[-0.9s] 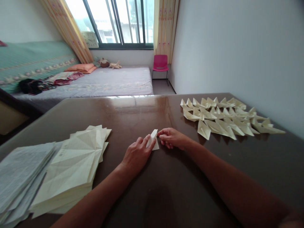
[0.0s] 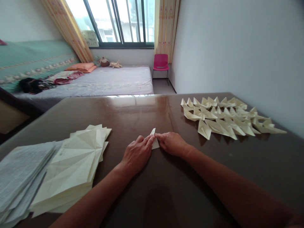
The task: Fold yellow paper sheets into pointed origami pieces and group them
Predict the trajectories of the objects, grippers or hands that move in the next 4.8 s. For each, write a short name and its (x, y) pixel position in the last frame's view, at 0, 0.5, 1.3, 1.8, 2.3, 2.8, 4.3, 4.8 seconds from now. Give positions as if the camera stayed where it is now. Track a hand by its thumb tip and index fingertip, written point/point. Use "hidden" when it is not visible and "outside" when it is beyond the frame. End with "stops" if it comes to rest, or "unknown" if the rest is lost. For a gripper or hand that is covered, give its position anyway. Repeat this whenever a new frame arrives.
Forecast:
yellow paper origami boat: (154, 140) (153, 140) (155, 142) (154, 143) (156, 147) (160, 147) (153, 145) (153, 145)
left hand: (151, 146)/(155, 136) (154, 147)/(154, 139) (154, 150)/(158, 140) (152, 141)/(154, 137) (155, 144)/(153, 151) (157, 146)/(158, 153) (145, 145)/(147, 144) (145, 148)/(146, 149)
right hand: (161, 141)/(154, 138) (158, 139)/(154, 132) (158, 134)/(154, 129) (157, 133)/(157, 130) (155, 132)/(159, 138) (157, 128)/(161, 136) (162, 143)/(156, 142) (164, 146)/(157, 148)

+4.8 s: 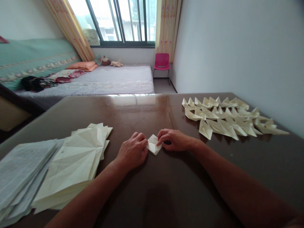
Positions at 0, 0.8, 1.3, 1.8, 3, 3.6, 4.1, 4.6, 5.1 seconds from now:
yellow paper origami boat: (154, 144) (155, 145) (156, 144) (155, 144) (155, 144) (156, 147) (151, 135) (155, 140) (154, 138)
left hand: (146, 147)/(147, 148) (152, 152)/(156, 151) (151, 151)/(154, 149) (149, 145)/(150, 147) (147, 147)/(153, 144) (151, 144)/(154, 137) (148, 139)/(147, 134) (150, 145)/(153, 145) (148, 138)/(151, 134)
right hand: (165, 146)/(157, 147) (159, 144)/(151, 136) (161, 149)/(156, 143) (158, 142)/(157, 143) (165, 149)/(164, 150) (155, 140)/(156, 138) (157, 138)/(156, 137) (160, 146)/(159, 145) (160, 138)/(160, 136)

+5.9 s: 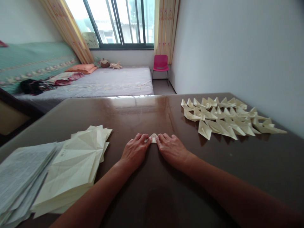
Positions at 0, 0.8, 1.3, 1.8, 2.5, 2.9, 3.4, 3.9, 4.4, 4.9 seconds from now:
left hand: (149, 145)/(153, 139) (145, 144)/(149, 141) (148, 141)/(150, 131) (150, 143)/(152, 137) (146, 148)/(152, 147) (151, 141)/(148, 136) (152, 143)/(150, 138) (151, 148)/(157, 143) (151, 149)/(158, 142) (149, 146)/(155, 143)
right hand: (161, 145)/(157, 141) (155, 143)/(153, 136) (159, 139)/(155, 131) (154, 143)/(151, 138) (160, 144)/(154, 142) (153, 141)/(155, 135) (153, 144)/(154, 141) (159, 146)/(155, 143) (159, 150)/(155, 147) (156, 141)/(154, 137)

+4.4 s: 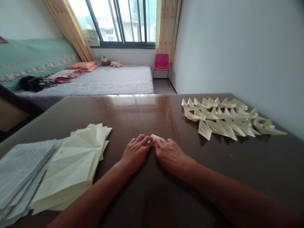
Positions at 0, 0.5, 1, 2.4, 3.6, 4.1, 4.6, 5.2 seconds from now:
yellow paper origami boat: (155, 139) (153, 140) (154, 143) (152, 133) (154, 137) (151, 131) (150, 126) (198, 129)
left hand: (151, 148)/(158, 142) (149, 145)/(154, 143) (150, 140)/(151, 138) (147, 142)/(147, 135) (151, 141)/(148, 141) (144, 136)/(143, 136) (140, 133)/(141, 128) (143, 136)/(144, 135)
right hand: (159, 149)/(154, 146) (155, 140)/(154, 136) (154, 138)/(154, 137) (160, 129)/(160, 130) (155, 140)/(157, 138) (159, 130)/(157, 125) (162, 126)/(162, 126) (202, 134)/(203, 136)

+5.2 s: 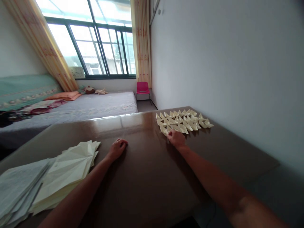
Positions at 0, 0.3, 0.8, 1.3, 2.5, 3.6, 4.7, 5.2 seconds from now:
creased yellow paper sheet: (72, 164) (72, 164) (72, 172) (77, 167) (140, 147) stops
left hand: (126, 144)/(127, 144) (128, 155)/(131, 153) (89, 171)/(89, 162) (92, 154)/(89, 149) (132, 158)/(135, 158) (135, 153)/(138, 146) (135, 156)/(138, 152) (134, 156)/(138, 156)
right hand: (168, 134)/(170, 136) (169, 132)/(171, 134) (143, 151)/(144, 152) (144, 154)/(145, 155) (147, 160)/(144, 153) (144, 144)/(144, 144) (144, 152)/(143, 145) (143, 156)/(142, 156)

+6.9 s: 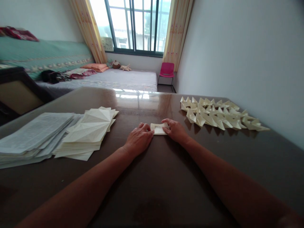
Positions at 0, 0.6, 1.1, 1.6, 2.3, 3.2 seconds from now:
left hand: (154, 136)/(155, 134) (156, 140)/(160, 135) (154, 139)/(156, 134) (153, 138)/(153, 138) (152, 135)/(150, 128) (153, 138)/(152, 138)

